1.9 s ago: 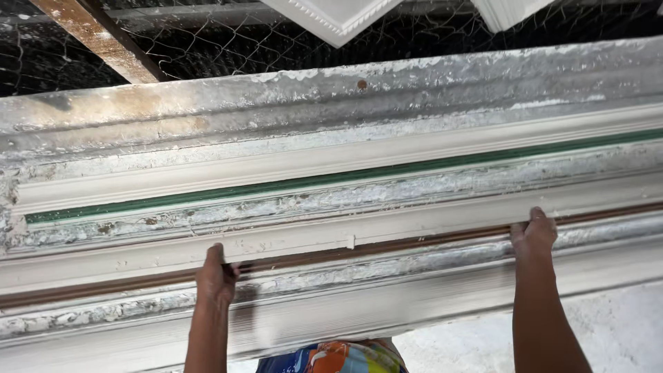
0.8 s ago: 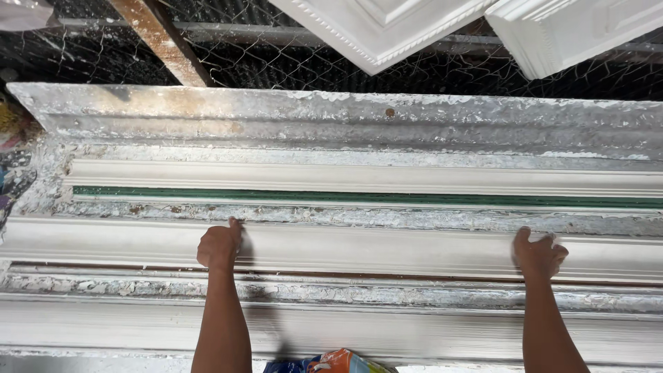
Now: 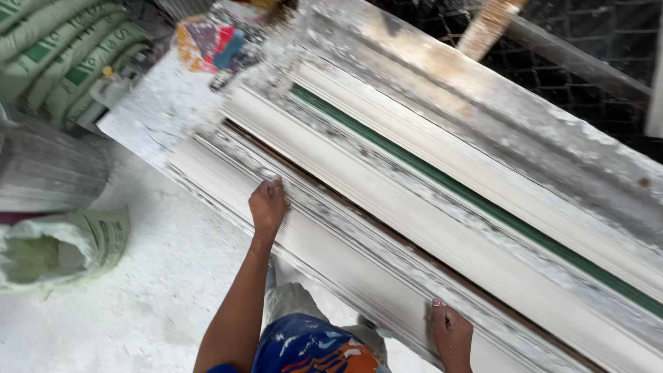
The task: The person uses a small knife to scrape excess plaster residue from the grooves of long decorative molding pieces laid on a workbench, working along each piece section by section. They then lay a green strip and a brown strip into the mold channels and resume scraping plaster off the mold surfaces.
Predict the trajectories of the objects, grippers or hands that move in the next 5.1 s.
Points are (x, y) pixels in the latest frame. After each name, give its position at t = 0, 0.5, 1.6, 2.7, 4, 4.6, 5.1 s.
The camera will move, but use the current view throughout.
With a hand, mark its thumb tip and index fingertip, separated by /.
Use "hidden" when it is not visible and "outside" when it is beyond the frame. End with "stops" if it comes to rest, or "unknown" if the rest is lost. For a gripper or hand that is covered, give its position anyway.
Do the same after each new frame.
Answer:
plaster-stained putty knife: (221, 80) (221, 80) (221, 80) (179, 213) (166, 175) (186, 186) (209, 191)
left hand: (279, 183)/(282, 194) (189, 142)/(181, 131) (196, 152)/(179, 137) (202, 231)/(182, 206) (199, 201)/(183, 182) (168, 197)/(193, 196) (191, 196)/(210, 201)
right hand: (436, 304)/(433, 317) (372, 279)/(369, 277) (369, 285)/(397, 302) (243, 209)/(243, 185) (236, 200)/(231, 176) (266, 221)/(271, 200) (343, 308)/(368, 295)

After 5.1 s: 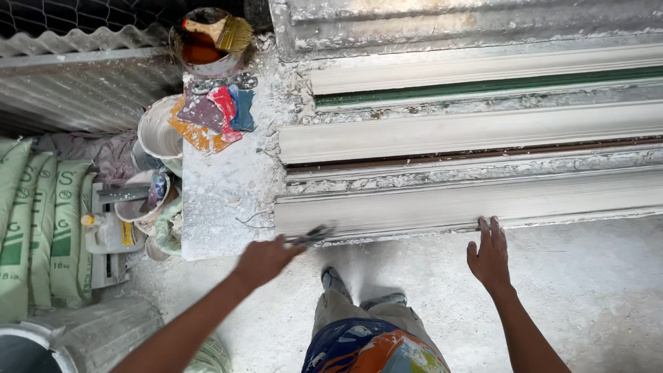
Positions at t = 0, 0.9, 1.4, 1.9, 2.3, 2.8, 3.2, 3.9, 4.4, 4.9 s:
plaster-stained putty knife: (311, 236) (449, 218) (502, 210) (523, 212) (619, 208) outside outside outside outside outside
left hand: (290, 254)/(307, 246) (427, 236)/(439, 229) (480, 223)/(488, 218) (498, 227)/(511, 218) (591, 225)/(599, 221) outside outside/(659, 207) outside outside outside
right hand: (470, 241)/(482, 217) (487, 233)/(500, 211) (555, 256)/(570, 240) (593, 234)/(609, 216) (648, 221)/outside outside outside outside outside outside

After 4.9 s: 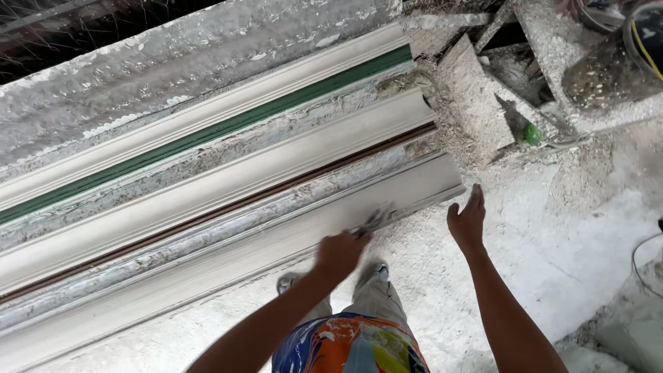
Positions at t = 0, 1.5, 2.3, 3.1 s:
plaster-stained putty knife: (375, 222) (222, 340) outside outside
left hand: (356, 247)/(367, 236) (244, 349)/(227, 350) outside outside
right hand: (453, 201)/(474, 178) (279, 308)/(282, 301) outside outside

